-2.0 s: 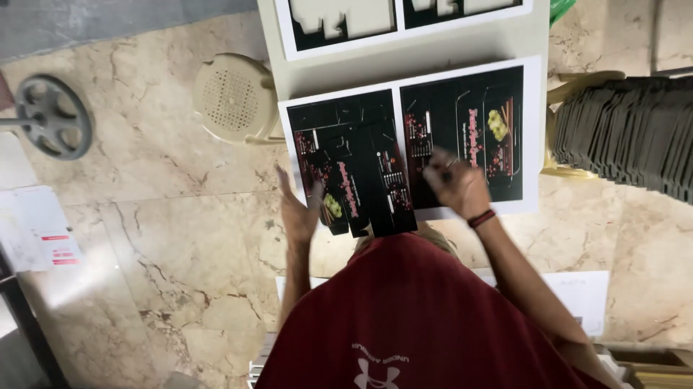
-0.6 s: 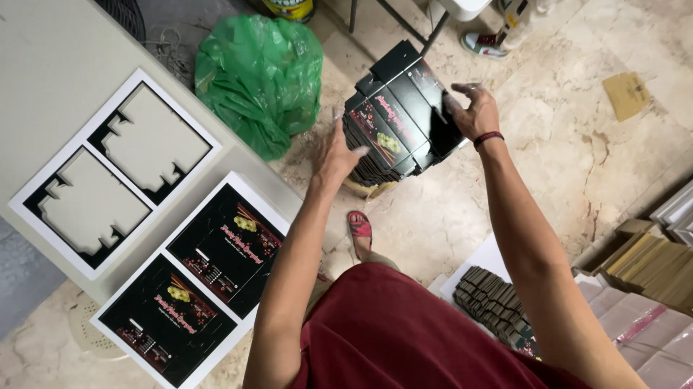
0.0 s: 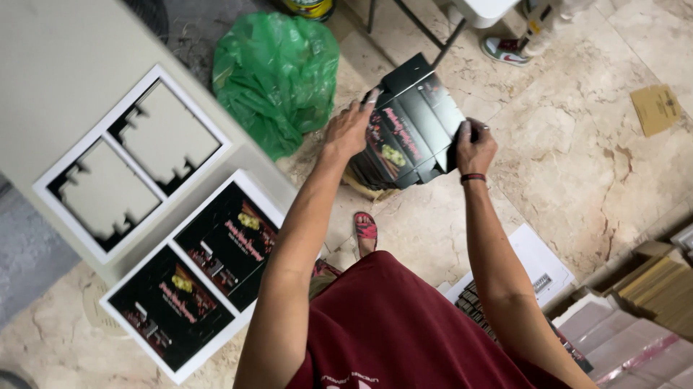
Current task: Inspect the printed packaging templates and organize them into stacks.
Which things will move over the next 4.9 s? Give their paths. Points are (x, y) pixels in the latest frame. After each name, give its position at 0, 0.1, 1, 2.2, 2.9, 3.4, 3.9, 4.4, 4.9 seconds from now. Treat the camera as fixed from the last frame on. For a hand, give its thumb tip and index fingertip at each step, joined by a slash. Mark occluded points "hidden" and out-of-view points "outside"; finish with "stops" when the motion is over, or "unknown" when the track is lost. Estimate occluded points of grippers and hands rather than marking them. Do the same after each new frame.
black printed die-cut box blanks: (415, 123) (416, 138) stops
white-bordered printed template sheets: (206, 278) (206, 278) (200, 282) (201, 279) (201, 281) (196, 284) (209, 296) (216, 301) (210, 305)
left hand: (356, 138)/(373, 96) (345, 151)/(358, 105) (157, 349)/(135, 347) (108, 309)/(108, 298) (158, 369)/(161, 355) (151, 374)/(160, 365) (179, 381)/(187, 376) (190, 381)/(171, 386) (285, 264)/(233, 251)
right hand: (468, 122)/(470, 119) (472, 121)/(477, 118) (314, 241)/(321, 237) (316, 244)/(325, 236) (309, 242)/(318, 237) (307, 240)/(317, 237) (311, 278)/(314, 285) (307, 278)/(311, 277) (297, 274)/(312, 276)

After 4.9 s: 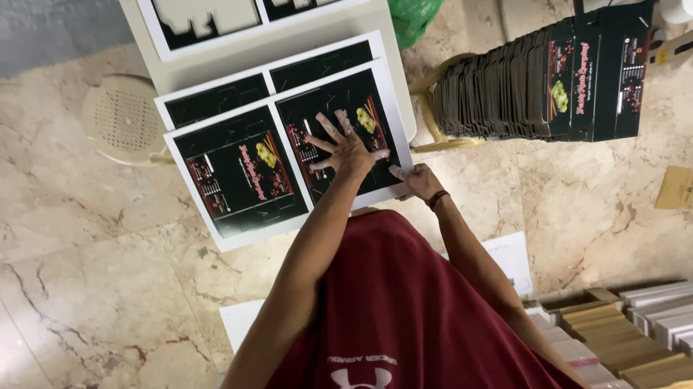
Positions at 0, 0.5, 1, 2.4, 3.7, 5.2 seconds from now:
left hand: (384, 152)/(337, 112) (367, 157)/(338, 113) (370, 154)/(371, 112) (312, 177)/(350, 129) (360, 181)/(377, 139) (361, 164)/(384, 136)
right hand: (390, 168)/(394, 178) (374, 164)/(396, 166) (361, 98)/(388, 101) (312, 207)/(309, 200) (353, 187)/(353, 204) (363, 182)/(363, 190)

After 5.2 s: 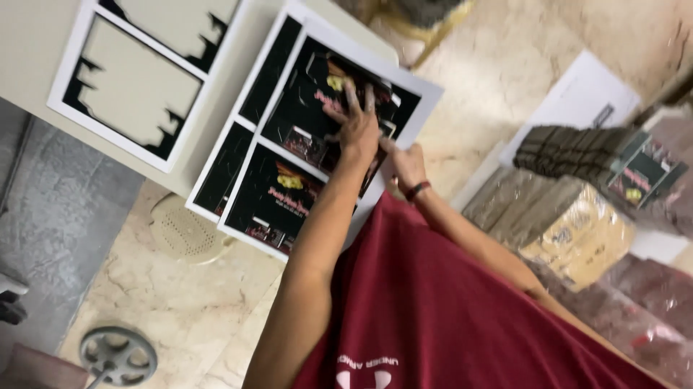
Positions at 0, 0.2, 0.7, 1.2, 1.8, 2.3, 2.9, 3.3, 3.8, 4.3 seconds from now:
white-bordered printed template sheets: (312, 168) (310, 163) (309, 153) (303, 171) (308, 163) (311, 162) (311, 160) (311, 162) (312, 159) (302, 160)
left hand: (369, 117)/(368, 76) (367, 126)/(363, 86) (255, 166)/(225, 152) (254, 211)/(224, 183) (310, 238)/(293, 193) (322, 233)/(312, 188) (335, 212)/(304, 174) (319, 220)/(324, 184) (319, 224)/(333, 197) (313, 220)/(325, 198)
right hand: (382, 132)/(387, 139) (370, 134)/(372, 142) (378, 171)/(379, 174) (311, 258)/(313, 247) (319, 258)/(316, 268) (332, 229)/(334, 236) (338, 220)/(347, 233) (333, 215)/(339, 222) (334, 212)/(349, 219) (321, 217)/(329, 220)

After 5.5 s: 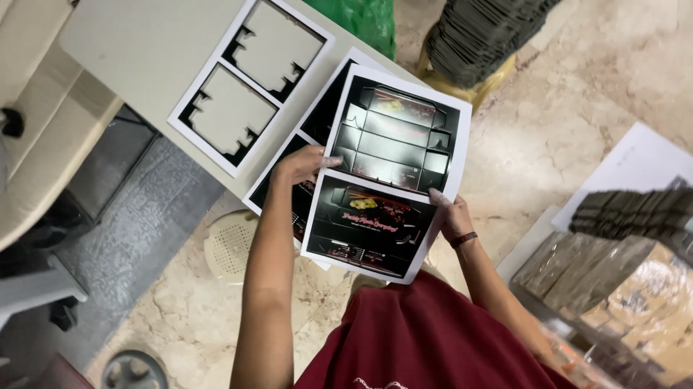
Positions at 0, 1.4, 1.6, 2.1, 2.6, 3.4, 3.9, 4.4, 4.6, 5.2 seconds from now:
white-bordered printed template sheets: (379, 182) (337, 181) (344, 184) (339, 176) (348, 182) (346, 181) (337, 174) (341, 177) (342, 181) (331, 178)
left hand: (335, 159)/(331, 156) (413, 139)/(367, 127) (415, 140)/(369, 125) (402, 178)/(393, 130) (407, 182)/(401, 130) (392, 174)/(414, 150) (385, 173)/(399, 149) (368, 174)/(380, 151) (342, 192)/(318, 169) (359, 206)/(308, 186)
right hand: (433, 189)/(435, 188) (423, 140)/(441, 142) (436, 148)/(450, 147) (414, 160)/(419, 178) (411, 176)/(413, 189) (398, 172)/(405, 186) (393, 170)/(396, 186) (399, 180)/(407, 196) (384, 204)/(386, 208) (359, 210)/(367, 219)

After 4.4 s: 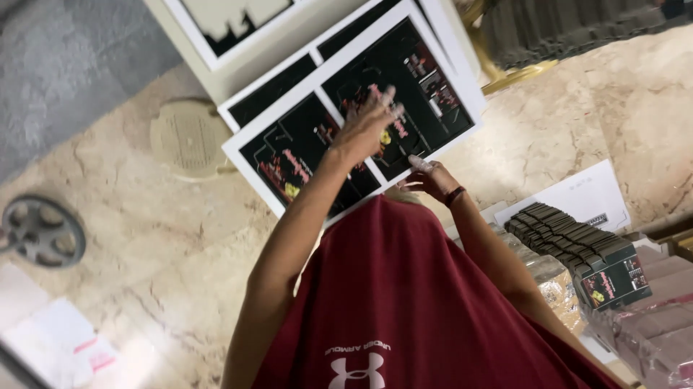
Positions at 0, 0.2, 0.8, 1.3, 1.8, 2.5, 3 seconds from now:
white-bordered printed template sheets: (346, 130) (348, 137) (337, 128) (345, 130) (381, 127) (351, 122) (361, 118)
black printed die-cut box blanks: hidden hidden (388, 105) (397, 91) (423, 95) (521, 95) outside
left hand: (376, 137)/(399, 117) (345, 151)/(328, 117) (354, 168)/(306, 126) (399, 187)/(396, 139) (443, 151)/(438, 116) (422, 155)/(413, 118) (429, 151)/(422, 114)
right hand: (406, 158)/(406, 176) (382, 179)/(380, 179) (356, 177)/(358, 185) (454, 134)/(448, 137) (454, 137)/(438, 134) (566, 108)/(553, 119) outside

